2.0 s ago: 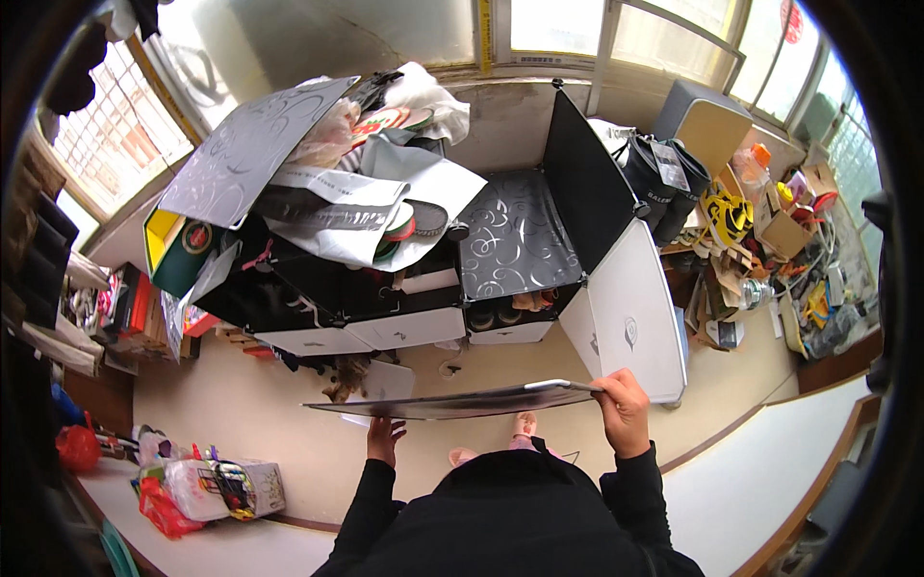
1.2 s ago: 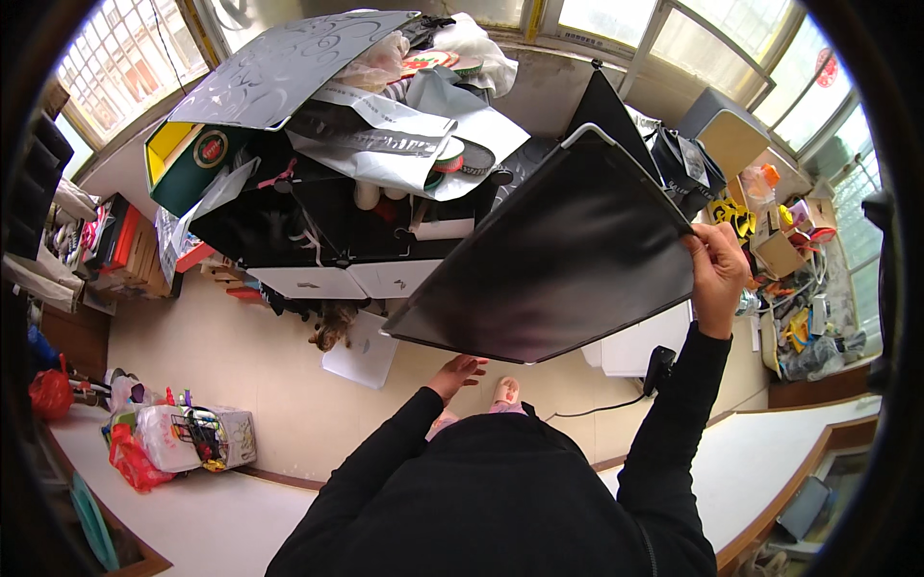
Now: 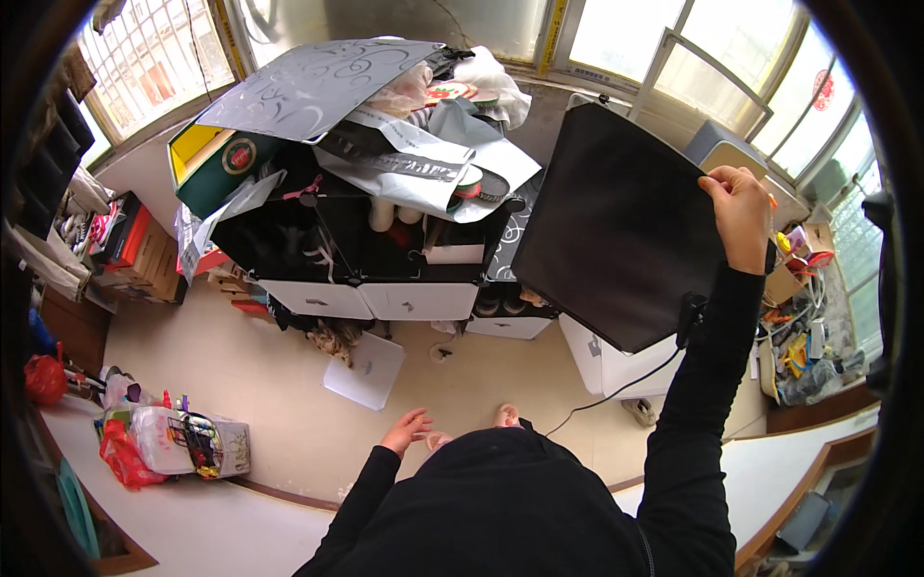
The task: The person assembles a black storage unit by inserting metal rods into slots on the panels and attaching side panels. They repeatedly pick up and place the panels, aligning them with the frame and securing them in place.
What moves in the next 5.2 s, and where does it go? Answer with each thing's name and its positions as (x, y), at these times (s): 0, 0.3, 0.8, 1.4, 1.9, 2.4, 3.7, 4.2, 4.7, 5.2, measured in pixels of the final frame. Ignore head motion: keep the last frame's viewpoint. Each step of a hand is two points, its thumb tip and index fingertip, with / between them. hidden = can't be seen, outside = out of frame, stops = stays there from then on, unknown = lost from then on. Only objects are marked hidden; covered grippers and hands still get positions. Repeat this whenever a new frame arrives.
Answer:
black plastic panel: (628, 231) (625, 234) (616, 237) (597, 173) (567, 132) (554, 107) (538, 99) stops
right hand: (708, 178)/(715, 178) (714, 182)/(723, 184) (707, 193)/(714, 194) (658, 109)/(656, 115) (601, 76)/(599, 80) (577, 68)/(573, 70) (561, 61)/(565, 63) stops

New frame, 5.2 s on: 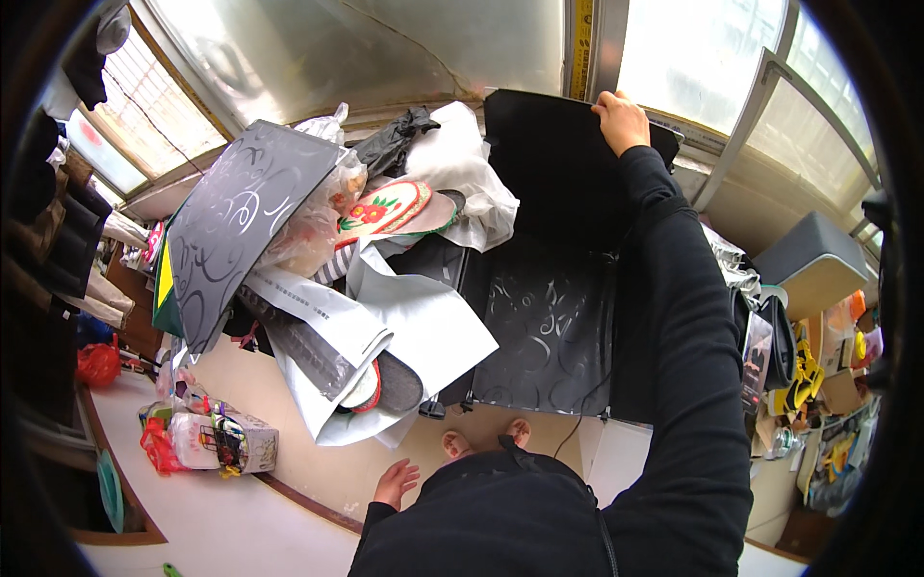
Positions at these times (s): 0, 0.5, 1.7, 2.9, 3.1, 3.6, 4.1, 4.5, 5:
black plastic panel: (563, 166) (561, 168) (575, 165) (783, 371) (745, 432) (486, 511) (463, 459) (510, 424) (512, 418)
left hand: (404, 468)/(408, 461) (406, 467)/(409, 461) (407, 465)/(411, 459) (490, 485)/(513, 457) (483, 508)/(496, 462) (378, 483)/(382, 479) (360, 453)/(360, 450) (409, 426)/(407, 417) (411, 418)/(411, 411)
right hand: (597, 104)/(605, 105) (590, 105)/(598, 105) (619, 102)/(628, 107) unknown

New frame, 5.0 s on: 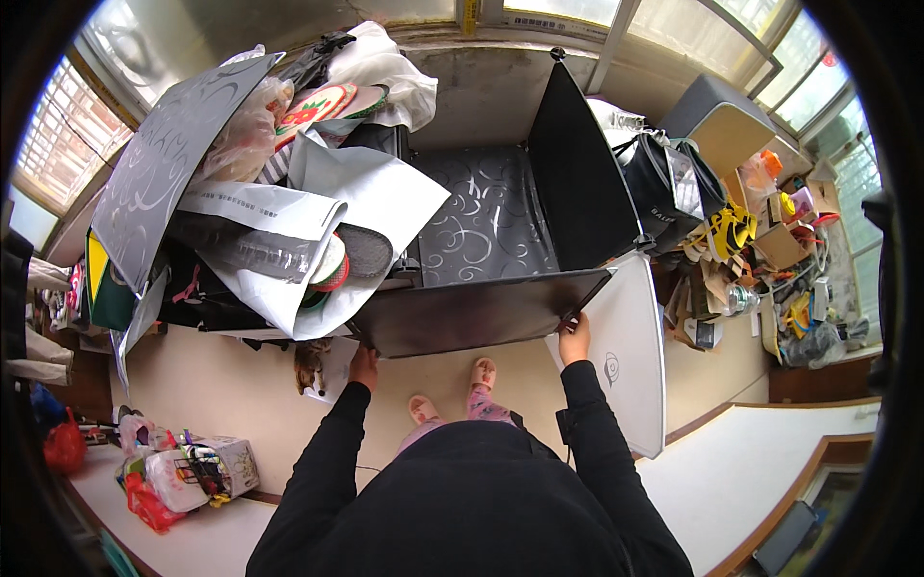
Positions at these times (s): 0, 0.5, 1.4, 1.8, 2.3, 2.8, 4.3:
black plastic panel: (474, 314) (478, 300) (453, 359) (369, 420) (284, 436) (263, 410) (221, 395)
left hand: (373, 351)/(371, 345) (378, 341)/(375, 340) (364, 406)/(360, 400) (338, 480)/(333, 477) outside unknown
right hand: (563, 324)/(575, 308) (568, 302)/(583, 287) (555, 332)/(553, 333) (447, 370)/(447, 366) (311, 421)/(311, 416) (279, 397)/(282, 393) (230, 406)/(234, 407)

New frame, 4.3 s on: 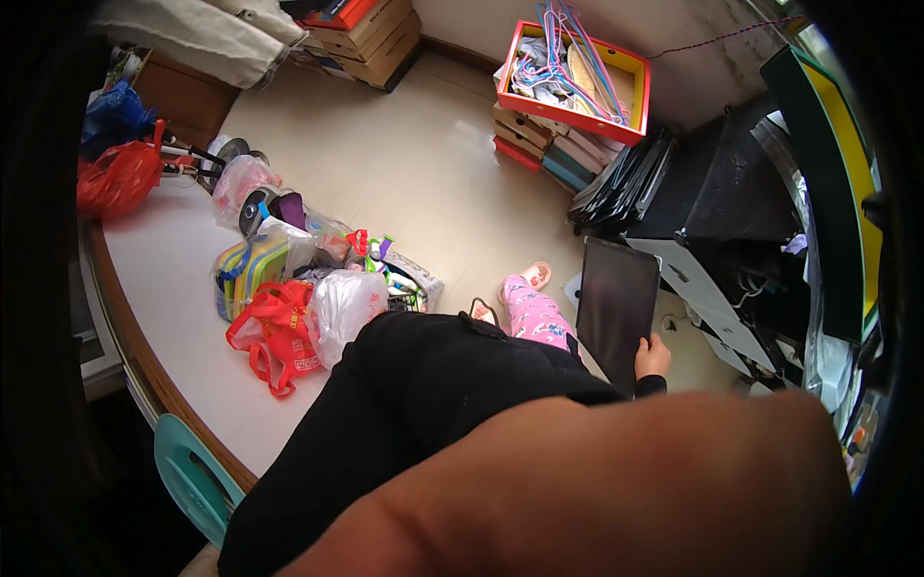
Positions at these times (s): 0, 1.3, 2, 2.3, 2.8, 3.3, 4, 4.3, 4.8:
black plastic panel: (618, 306) (632, 253) (652, 186) (662, 169) (663, 169) (664, 169) (660, 179) stops
left hand: outside (502, 166)/(499, 179) (471, 189)/(470, 201) (469, 200)/(469, 210) (466, 213)/(466, 223) (471, 223)/(472, 232) stops
right hand: (644, 340)/(650, 346) (631, 287)/(634, 292) (646, 206)/(649, 210) (655, 190)/(656, 192) (649, 188)/(652, 185) (642, 184)/(650, 174) (613, 232)/(615, 226) (605, 229)/(607, 229) (596, 213)/(613, 215)

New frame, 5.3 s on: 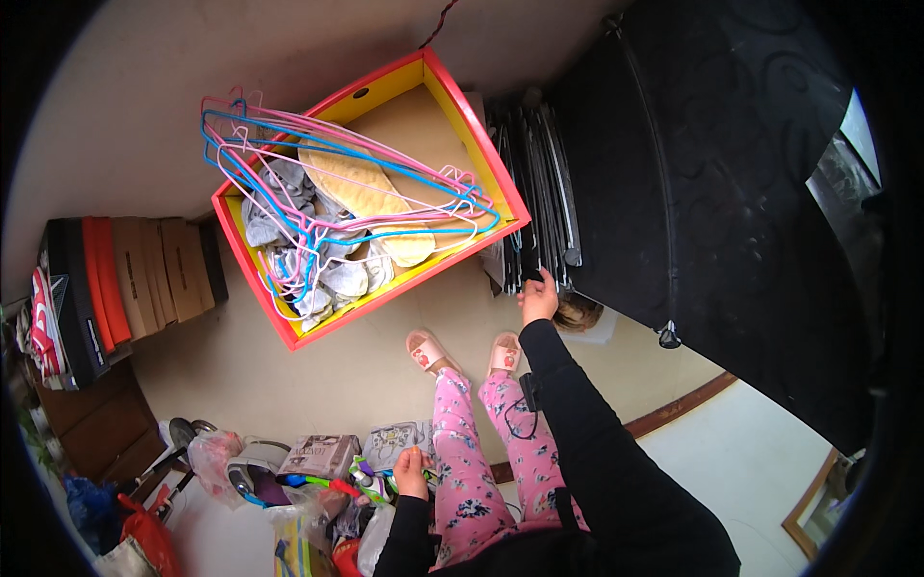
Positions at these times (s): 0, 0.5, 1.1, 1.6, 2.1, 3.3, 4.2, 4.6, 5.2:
black swirl-patterned panel: hidden hidden (545, 214) (538, 230) (531, 270) (579, 372) (595, 500) (620, 470) (667, 439)
left hand: (415, 449)/(422, 458) (416, 447)/(424, 458) (419, 447)/(426, 456) (419, 444)/(427, 452) (422, 444)/(430, 450) (440, 479)/(450, 484) (442, 451)/(446, 445) (484, 460)/(497, 457) (580, 488)/(587, 481)
right hand: (527, 283)/(540, 268) (534, 267)/(536, 267) (539, 275)/(545, 277) (546, 293)/(550, 294) (542, 340)/(551, 341) (639, 418)/(647, 424) (675, 536)/(672, 540) (694, 515)/(688, 522) (691, 466)/(689, 466)

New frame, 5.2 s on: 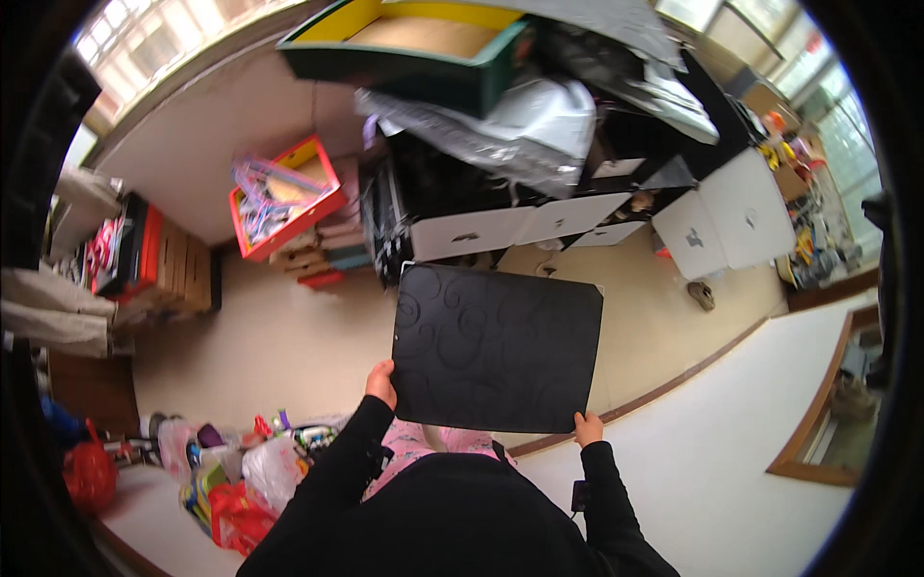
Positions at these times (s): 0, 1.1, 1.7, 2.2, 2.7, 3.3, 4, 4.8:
black swirl-patterned panel: (495, 349) (648, 252) (660, 185) (658, 184) (656, 217) (581, 305) (399, 340) (401, 267)
left hand: (391, 362)/(398, 359) (582, 263)/(581, 257) (635, 222)/(627, 219) (636, 216)/(626, 213) (631, 252)/(624, 249) (504, 362)/(498, 357) (417, 487)/(417, 485) (336, 409)/(338, 407)
right hand: (577, 414)/(580, 419) (680, 312)/(687, 308) (691, 229)/(696, 225) (683, 217)/(687, 213) (684, 244)/(684, 240) (658, 318)/(655, 316) (450, 342)/(457, 337) (456, 276)/(460, 271)

